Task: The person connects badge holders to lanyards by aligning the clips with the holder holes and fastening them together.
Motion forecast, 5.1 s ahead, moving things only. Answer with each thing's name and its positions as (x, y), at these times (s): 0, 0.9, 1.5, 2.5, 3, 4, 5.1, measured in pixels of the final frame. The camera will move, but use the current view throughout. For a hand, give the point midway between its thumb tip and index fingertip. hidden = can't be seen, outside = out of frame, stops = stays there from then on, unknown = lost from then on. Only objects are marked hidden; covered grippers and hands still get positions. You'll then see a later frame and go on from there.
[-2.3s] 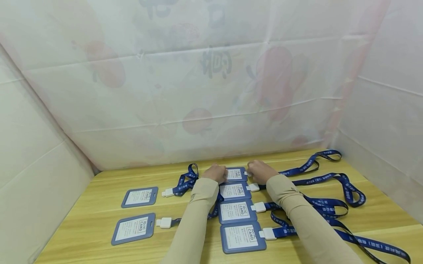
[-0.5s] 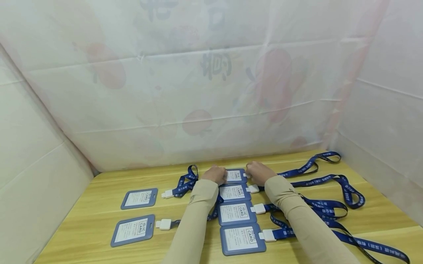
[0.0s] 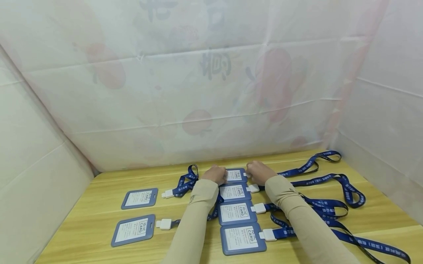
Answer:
left hand: (230, 182) (230, 182) (231, 183) (229, 182) (232, 179) (225, 179) (182, 200)

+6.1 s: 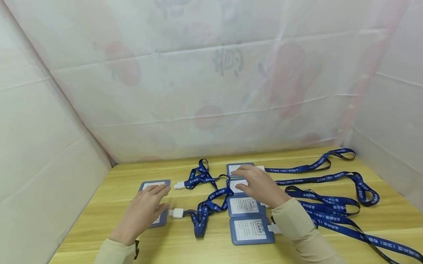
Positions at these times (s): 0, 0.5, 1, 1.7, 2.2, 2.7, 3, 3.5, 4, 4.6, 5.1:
left hand: (171, 200) (164, 206) (160, 213) (160, 220) stops
right hand: (237, 183) (214, 191) (197, 205) (181, 215) (177, 217) (181, 223) (181, 222) (182, 220) stops

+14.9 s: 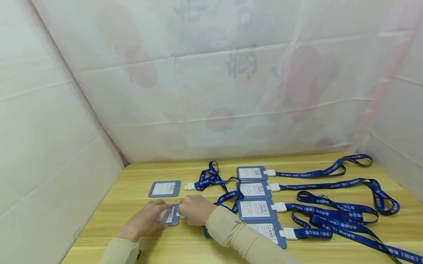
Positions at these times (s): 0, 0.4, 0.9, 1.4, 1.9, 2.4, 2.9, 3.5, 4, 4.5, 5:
blue lanyard with white clip: (215, 207) (216, 207) (215, 208) (210, 215) stops
left hand: (172, 220) (171, 221) (170, 215) (170, 206) (169, 202) (168, 196) (169, 193) stops
right hand: (185, 219) (184, 218) (182, 216) (184, 207) (191, 201) (191, 195) (194, 191) (195, 189) stops

